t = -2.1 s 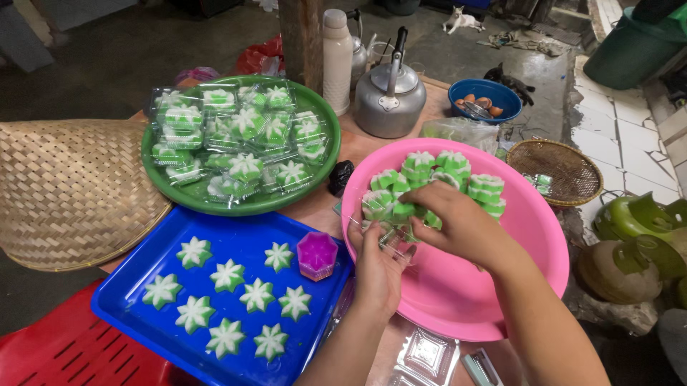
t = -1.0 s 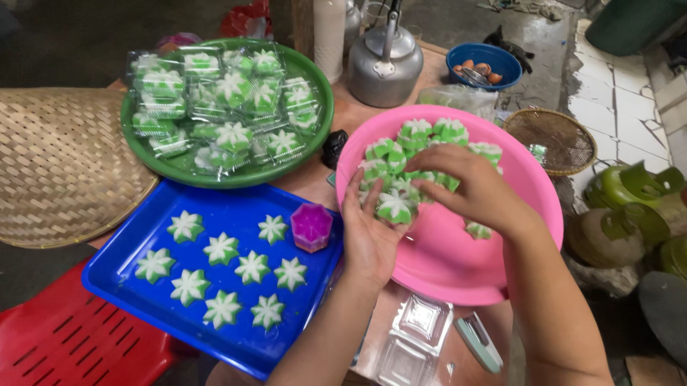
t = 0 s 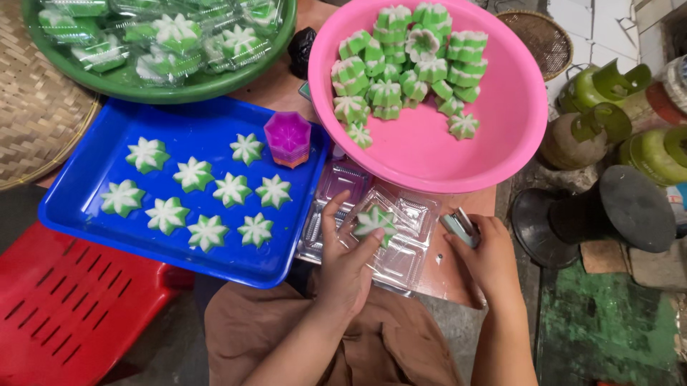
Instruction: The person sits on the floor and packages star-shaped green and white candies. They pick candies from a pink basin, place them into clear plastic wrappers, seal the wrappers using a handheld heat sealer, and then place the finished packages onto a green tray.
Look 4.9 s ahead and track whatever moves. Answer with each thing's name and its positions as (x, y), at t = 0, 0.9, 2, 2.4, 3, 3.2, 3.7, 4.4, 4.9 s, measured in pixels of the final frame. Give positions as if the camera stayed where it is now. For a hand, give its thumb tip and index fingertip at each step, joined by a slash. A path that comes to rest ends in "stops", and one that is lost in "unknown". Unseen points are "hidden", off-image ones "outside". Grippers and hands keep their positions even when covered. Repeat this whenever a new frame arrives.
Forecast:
green and white star candy: (375, 224) (333, 228) (350, 222) (346, 219) (327, 220) (285, 197) (199, 45) (237, 19) (223, 21)
clear plastic clamshell box: (375, 223) (333, 229) (350, 222) (346, 218) (326, 218) (276, 197) (198, 45) (237, 19) (226, 22)
small mint green stapler: (460, 227) (394, 260) (392, 253) (449, 227) (447, 220) stops
left hand: (378, 236)/(347, 196) (347, 241)/(312, 207) (361, 234)/(327, 195) (348, 228)/(320, 195) (309, 215)/(304, 186) (259, 191)/(266, 168) (181, 123)/(195, 103) (218, 124)/(206, 87) (219, 95)/(200, 46)
right hand: (448, 238)/(468, 218) (396, 277)/(385, 247) (395, 259)/(389, 249) (440, 228)/(451, 214) (424, 208)/(430, 179) (332, 230)/(292, 202) (244, 79)/(221, 32) (270, 49)/(245, 14) (267, 56)/(226, 15)

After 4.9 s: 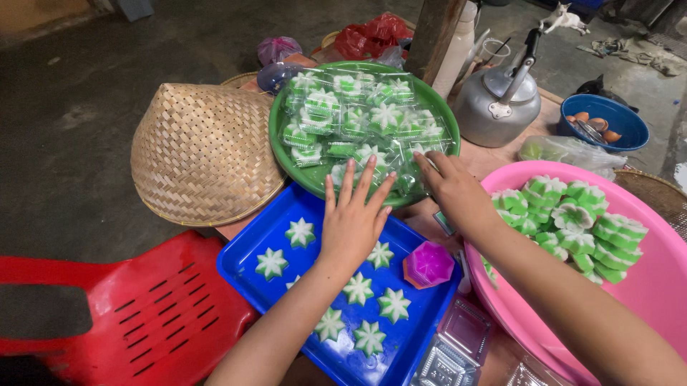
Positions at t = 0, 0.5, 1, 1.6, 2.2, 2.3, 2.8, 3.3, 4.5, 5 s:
clear plastic clamshell box: (534, 375) (534, 375) (534, 375) outside (510, 385) (508, 383) (507, 383) (506, 383) outside outside
left hand: (389, 209)/(393, 173) (394, 215)/(396, 174) (486, 308)/(496, 258) outside outside outside outside outside outside outside
right hand: (437, 189)/(418, 153) (426, 190)/(422, 148) (525, 271)/(527, 237) outside outside outside outside outside outside outside

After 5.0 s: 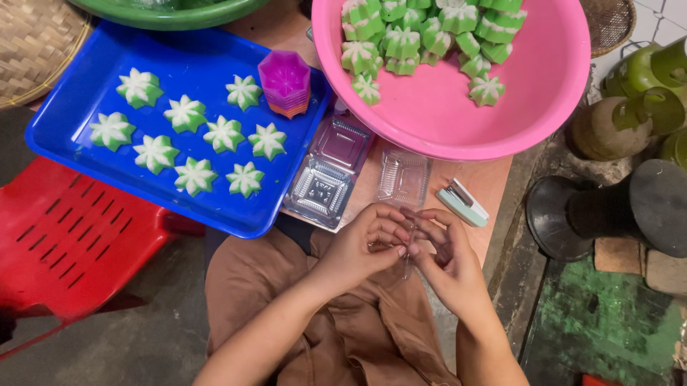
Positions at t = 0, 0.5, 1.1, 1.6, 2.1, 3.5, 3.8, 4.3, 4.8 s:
green and white star candy: hidden hidden (405, 32) (405, 32) (405, 32) (403, 37) (387, 47) (326, 170) (334, 197)
clear plastic clamshell box: (403, 209) (389, 206) (428, 233) (351, 164) (306, 132) (319, 133) (324, 141) (326, 158) (336, 179)
left hand: (401, 253)/(401, 222) (384, 249)/(386, 219) (339, 242)/(362, 217) (283, 161)/(303, 118) (303, 146)/(293, 101) (315, 141)/(315, 106) (311, 140)/(317, 109) (314, 162)/(320, 125) (306, 162)/(334, 134)
right hand: (412, 249)/(422, 215) (410, 230)/(413, 215) (442, 216)/(441, 192) (399, 214)/(395, 199) (416, 65)/(410, 49) (414, 45)/(419, 21) (411, 67)/(400, 36) (373, 193)/(344, 167) (374, 207)/(363, 154)

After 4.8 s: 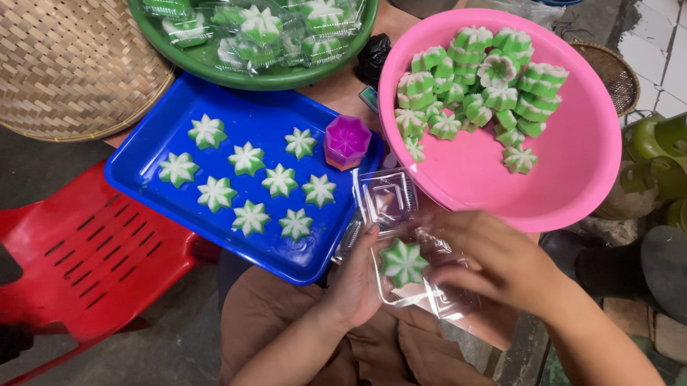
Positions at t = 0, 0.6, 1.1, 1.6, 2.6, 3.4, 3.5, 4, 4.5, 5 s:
small mint green stapler: (508, 258) (508, 258) (500, 254) (447, 283) (395, 276) (492, 255) (490, 253) (499, 255) stops
green and white star candy: (404, 263) (419, 273) (430, 270) (391, 237) (366, 243) (392, 238) (398, 238) (371, 212) outside outside
clear plastic clamshell box: (397, 241) (416, 271) (421, 274) (389, 238) (368, 245) (393, 242) (398, 243) (372, 212) outside outside
left hand: (372, 224)/(392, 196) (402, 270)/(411, 230) (417, 267)/(417, 234) (400, 262)/(378, 210) (384, 265)/(358, 219) (399, 256)/(382, 219) (404, 256)/(392, 220) (355, 209)/(360, 190) (328, 142)/(315, 107) (355, 118)/(355, 76)
right hand: (437, 273)/(432, 226) (463, 322)/(456, 277) (489, 258)/(509, 231) (460, 290)/(446, 259) (400, 286)/(391, 267) (483, 258)/(499, 241) (480, 257)/(502, 236) (388, 226)/(385, 179) outside outside

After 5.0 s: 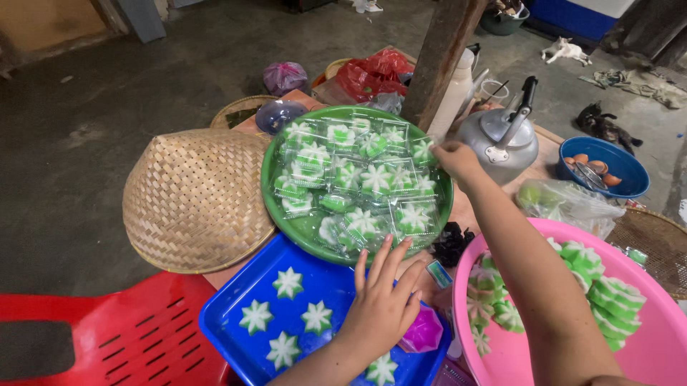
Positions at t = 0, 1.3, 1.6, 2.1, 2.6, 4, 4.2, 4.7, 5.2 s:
empty clear plastic clamshell box: hidden hidden hidden hidden hidden (424, 382) outside outside outside
left hand: (418, 294)/(423, 257) outside outside outside outside outside/(391, 365) outside/(409, 376) outside outside
right hand: (433, 147)/(439, 153) outside outside outside outside outside outside outside outside/(598, 383)

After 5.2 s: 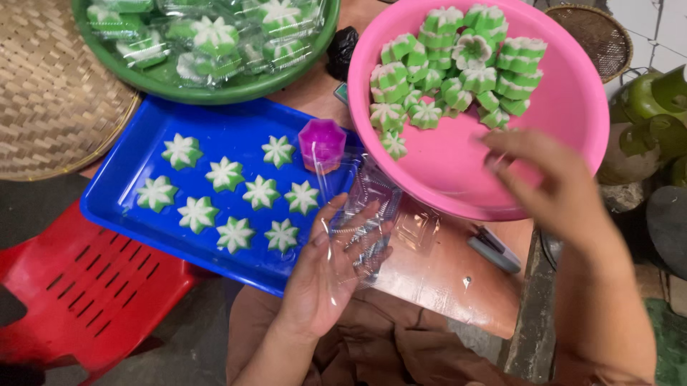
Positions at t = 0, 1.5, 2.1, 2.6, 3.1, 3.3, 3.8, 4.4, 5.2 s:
small mint green stapler: (494, 250) (494, 250) hidden hidden hidden hidden (487, 249) (412, 293) (403, 289)
clear plastic clamshell box: (341, 214) (412, 185) (416, 196) (407, 207) (412, 240) (410, 244) (421, 281) (374, 247) (373, 261)
green and white flower candy: (522, 50) (539, 45) (423, 216) (408, 234) (414, 246) (409, 244) (421, 279) (375, 248) (372, 262)
left hand: (322, 233)/(344, 198) (386, 176)/(406, 152) (382, 194)/(409, 162) (366, 205)/(404, 197) (376, 205)/(418, 188) (366, 219)/(404, 189) (401, 265)/(409, 238) (382, 265)/(353, 220) (387, 275)/(362, 244)
right hand: (492, 171)/(482, 147) (531, 53)/(565, 21) (427, 254)/(439, 183) (423, 267)/(432, 196) (521, 199)/(520, 130) (515, 278)/(467, 215) (472, 260)/(496, 233) (425, 307)/(405, 272) (410, 300)/(401, 275)

